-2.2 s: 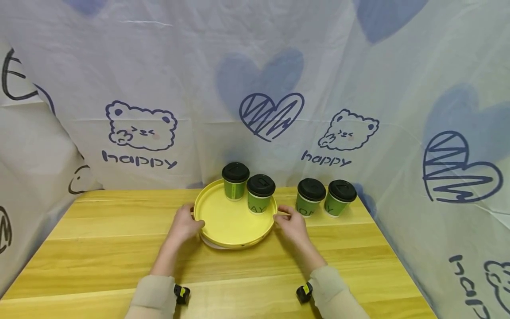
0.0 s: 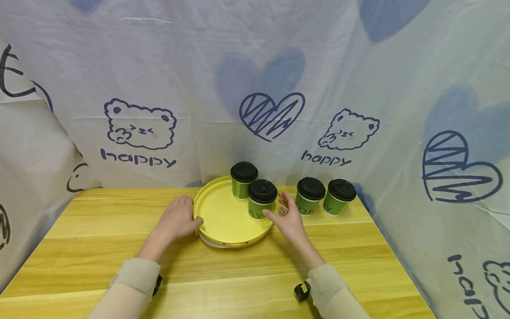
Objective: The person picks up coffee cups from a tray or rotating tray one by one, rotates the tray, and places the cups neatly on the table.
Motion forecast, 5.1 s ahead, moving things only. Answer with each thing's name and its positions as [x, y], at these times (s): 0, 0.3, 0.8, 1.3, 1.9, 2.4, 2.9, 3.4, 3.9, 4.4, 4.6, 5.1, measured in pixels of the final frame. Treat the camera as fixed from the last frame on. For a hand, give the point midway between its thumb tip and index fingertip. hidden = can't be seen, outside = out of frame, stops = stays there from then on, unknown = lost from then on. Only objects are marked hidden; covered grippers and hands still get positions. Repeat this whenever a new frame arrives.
green coffee cup with black lid: [261, 198] [261, 198] [261, 199] [261, 199] [261, 199] [263, 197] [265, 194] [271, 196] [279, 199] [288, 203] [292, 204] [300, 210]
right hand: [272, 198] [269, 197] [263, 195] [261, 195] [261, 196] [263, 193] [264, 190] [270, 193] [279, 195] [288, 199] [291, 200] [299, 206]

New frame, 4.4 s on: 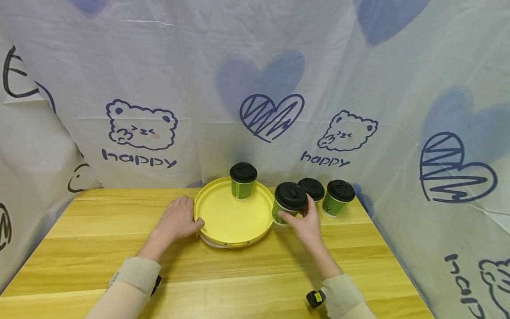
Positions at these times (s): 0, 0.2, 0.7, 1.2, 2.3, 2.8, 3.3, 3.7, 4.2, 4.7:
green coffee cup with black lid: [288, 203] [291, 204] [299, 209] [319, 217] [351, 222] [355, 221] stops
right hand: [287, 199] [290, 200] [298, 206] [316, 212] [349, 218] [352, 217] [353, 217] [357, 209] [338, 195] [299, 193]

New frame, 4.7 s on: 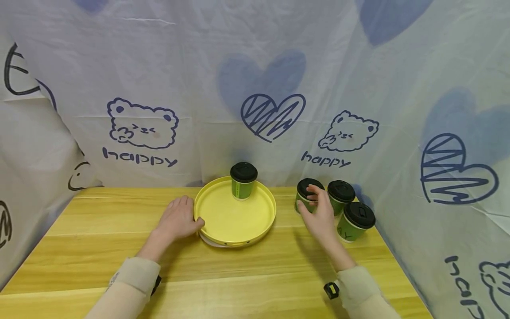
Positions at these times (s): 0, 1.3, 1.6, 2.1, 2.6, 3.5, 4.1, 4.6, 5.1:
right hand: [300, 193] [272, 205] [272, 206] [271, 211] [272, 210] [272, 206] [271, 212] [270, 213] [273, 205]

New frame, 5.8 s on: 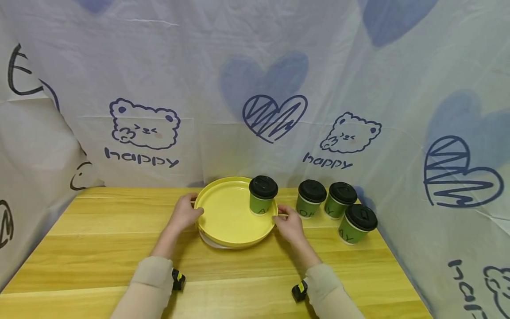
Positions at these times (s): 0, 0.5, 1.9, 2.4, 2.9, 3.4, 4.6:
right hand: [274, 208] [273, 212] [274, 212] [278, 213] [279, 204] [273, 199] [264, 198]

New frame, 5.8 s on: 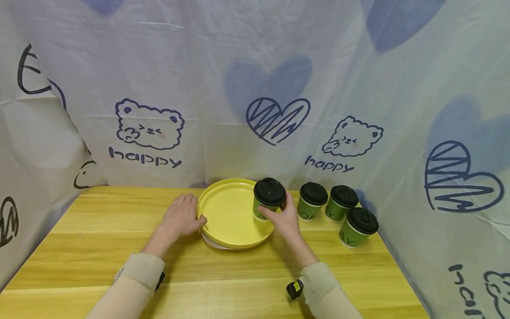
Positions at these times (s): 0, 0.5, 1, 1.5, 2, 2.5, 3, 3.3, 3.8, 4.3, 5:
green coffee cup with black lid: [268, 198] [275, 197] [284, 201] [295, 207] [303, 214] [310, 219] [319, 223] [321, 224] stops
right hand: [267, 195] [274, 193] [284, 198] [294, 203] [302, 209] [309, 213] [317, 218] [319, 219] [320, 220] [321, 221] [325, 217]

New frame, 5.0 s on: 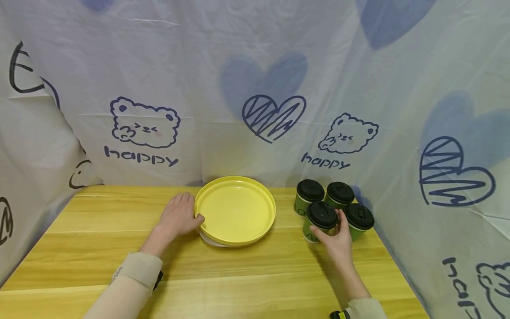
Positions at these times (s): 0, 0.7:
right hand: [322, 213] [319, 203]

